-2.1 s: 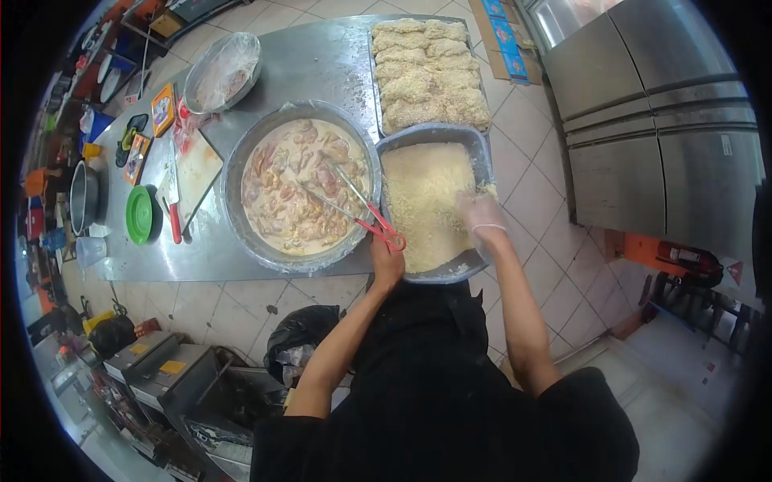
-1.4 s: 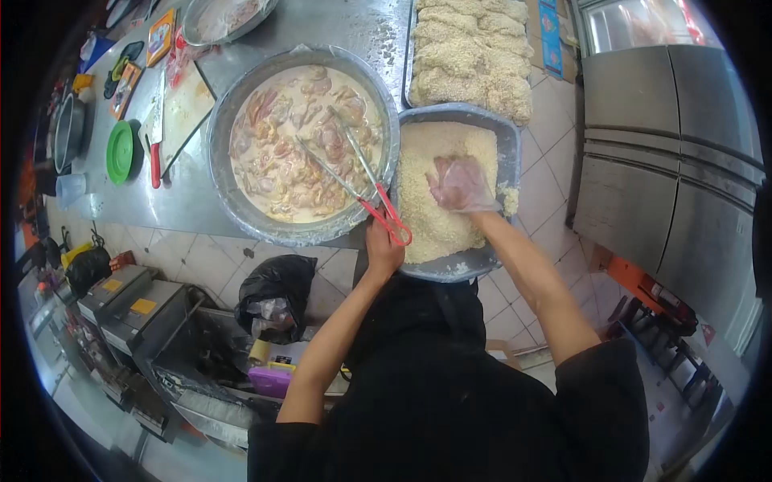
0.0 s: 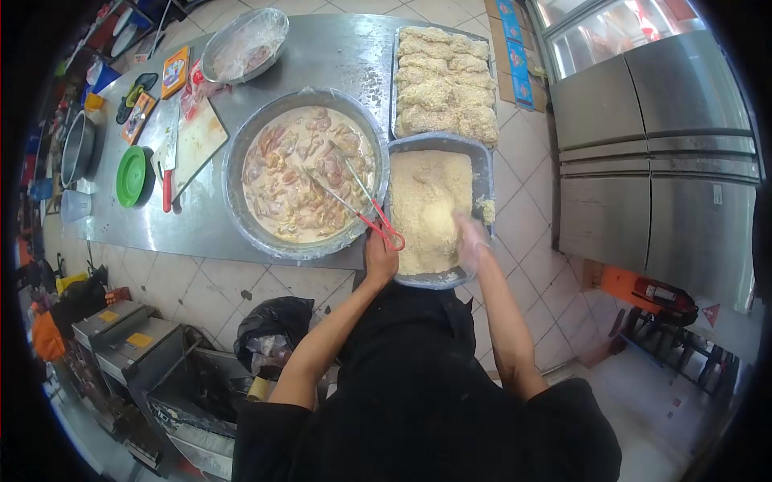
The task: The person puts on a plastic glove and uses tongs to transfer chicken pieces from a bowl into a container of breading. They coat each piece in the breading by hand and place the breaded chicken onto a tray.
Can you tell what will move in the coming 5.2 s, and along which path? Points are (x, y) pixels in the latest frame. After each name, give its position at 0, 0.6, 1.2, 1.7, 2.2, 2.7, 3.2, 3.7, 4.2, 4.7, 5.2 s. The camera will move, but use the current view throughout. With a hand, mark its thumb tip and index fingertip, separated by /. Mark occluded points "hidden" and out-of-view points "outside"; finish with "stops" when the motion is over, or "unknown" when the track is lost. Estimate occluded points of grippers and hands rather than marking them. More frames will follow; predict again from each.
red-handled metal tongs: (361, 201) (361, 201) (361, 201) (361, 201) (361, 201) (361, 201) (339, 179) (298, 144) (308, 108) (350, 120) (342, 169)
small chicken piece: (442, 217) (434, 190) (459, 174) (472, 100) (461, 95) hidden hidden hidden hidden hidden hidden
large chicken piece: hidden hidden hidden hidden hidden hidden hidden hidden (265, 144) (297, 151) (297, 169)
right hand: (456, 206)/(444, 213) (432, 205)/(436, 189) (450, 185)/(452, 168) (463, 104)/(468, 94) (460, 91)/(464, 78) (451, 107)/(448, 102) (352, 181)/(350, 156) (297, 133)/(297, 129) (324, 97)/(324, 96) (374, 118)/(372, 107) (351, 162)/(359, 154)

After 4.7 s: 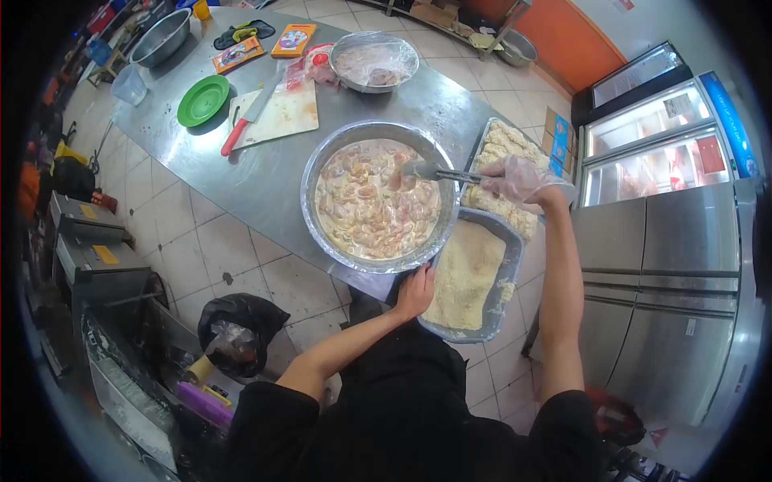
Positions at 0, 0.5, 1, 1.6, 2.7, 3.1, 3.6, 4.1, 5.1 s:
red-handled metal tongs: (460, 176) (428, 208) (445, 196) (523, 282) (419, 240) stops
large chicken piece: (404, 176) (393, 190) (394, 178) (507, 238) (469, 250) (482, 260) hidden hidden hidden
right hand: (487, 184)/(483, 175) (448, 207)/(452, 204) (458, 210)/(453, 204) (531, 308)/(535, 297) (478, 281)/(459, 281) (497, 256)/(488, 267) (455, 264)/(466, 262) (474, 239)/(473, 252) (485, 253)/(488, 258)

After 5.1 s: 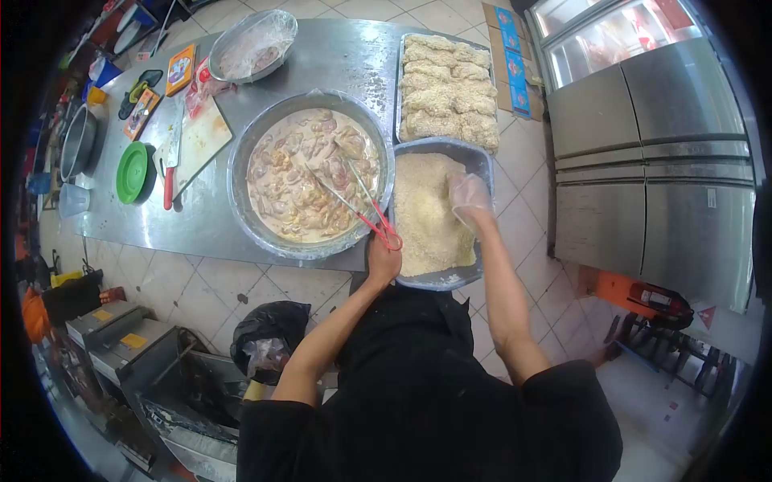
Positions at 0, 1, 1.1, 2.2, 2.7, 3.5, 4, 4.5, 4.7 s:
red-handled metal tongs: (359, 202) (359, 202) (359, 202) (359, 202) (343, 189) (349, 181) (381, 136) (344, 178) (346, 172)
large chicken piece: hidden (450, 193) (452, 197) (465, 104) hidden hidden hidden hidden hidden
chicken piece: hidden hidden hidden hidden hidden (298, 192) (321, 136) (306, 174) (302, 170)
right hand: (448, 181)/(456, 185) (453, 176)/(453, 178) (451, 177)/(451, 182) (465, 92)/(469, 85) (342, 189)/(350, 172) (366, 184)/(369, 179) (390, 155)/(389, 148) (358, 178)/(367, 172) (361, 178)/(366, 176)

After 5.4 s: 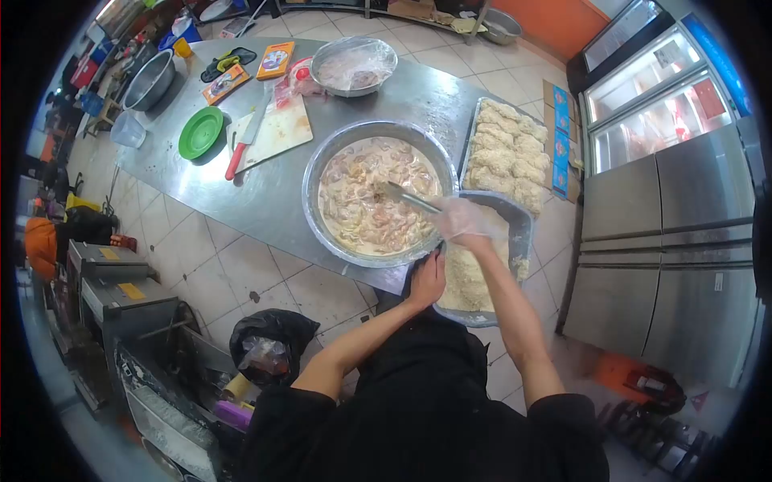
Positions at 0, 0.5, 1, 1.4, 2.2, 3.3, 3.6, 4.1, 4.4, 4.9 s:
red-handled metal tongs: (423, 205) (531, 241) (451, 235) (428, 229) stops
chicken piece: (380, 193) (495, 201) (503, 236) (503, 236) (500, 241) hidden hidden (488, 251) (470, 257) (470, 256)
right hand: (440, 211)/(439, 204) (543, 266)/(540, 253) (474, 256)/(480, 231) (487, 259)/(491, 265) (489, 239)/(501, 237) (505, 232)/(506, 238) (469, 251)/(497, 235) (495, 243)/(495, 248) (491, 274)/(488, 285) (470, 260)/(483, 251)

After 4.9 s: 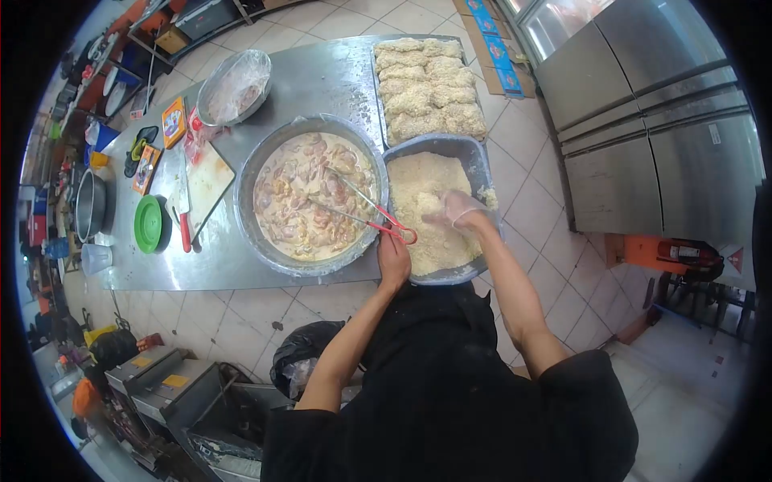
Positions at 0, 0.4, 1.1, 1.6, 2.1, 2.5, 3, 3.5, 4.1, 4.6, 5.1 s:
red-handled metal tongs: (363, 210) (363, 210) (363, 210) (363, 210) (362, 207) (349, 195) (338, 186) (372, 150) (492, 174) (373, 212) (351, 216)
chicken piece: (431, 208) (443, 195) (410, 79) (406, 82) stops
chicken piece: hidden hidden hidden hidden hidden hidden (302, 200) (318, 161) (426, 147) (409, 185) (409, 185)
right hand: (428, 217)/(441, 198) (441, 193)/(441, 186) (414, 84)/(421, 77) (396, 89)/(399, 76) (364, 196)/(373, 183) (369, 203)/(371, 197) (351, 187)/(355, 182) (395, 156)/(400, 161) (514, 199)/(512, 184) (397, 234)/(396, 204) (438, 177)/(444, 181)

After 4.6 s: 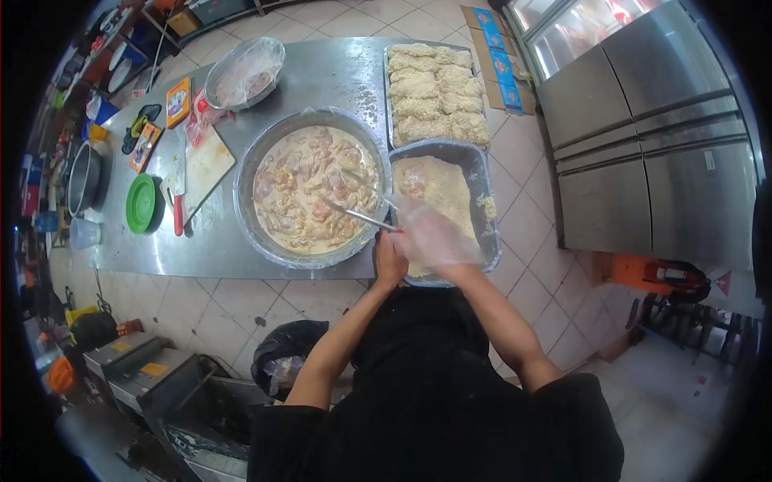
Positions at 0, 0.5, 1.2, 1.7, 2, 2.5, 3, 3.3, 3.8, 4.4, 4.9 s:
red-handled metal tongs: (375, 210) (351, 212) stops
chicken piece: (413, 183) (413, 183) (414, 188) (445, 201) (453, 232) (453, 232) hidden hidden hidden (446, 189) (430, 205)
right hand: (401, 231)/(402, 201) (441, 181)/(445, 186) (414, 196)/(426, 172) (454, 203)/(457, 197) (456, 211)/(457, 207) (419, 186)/(432, 188) (429, 220)/(445, 222) (426, 221)/(433, 210) (416, 185)/(431, 192) (453, 191)/(455, 181) (440, 165)/(444, 168)

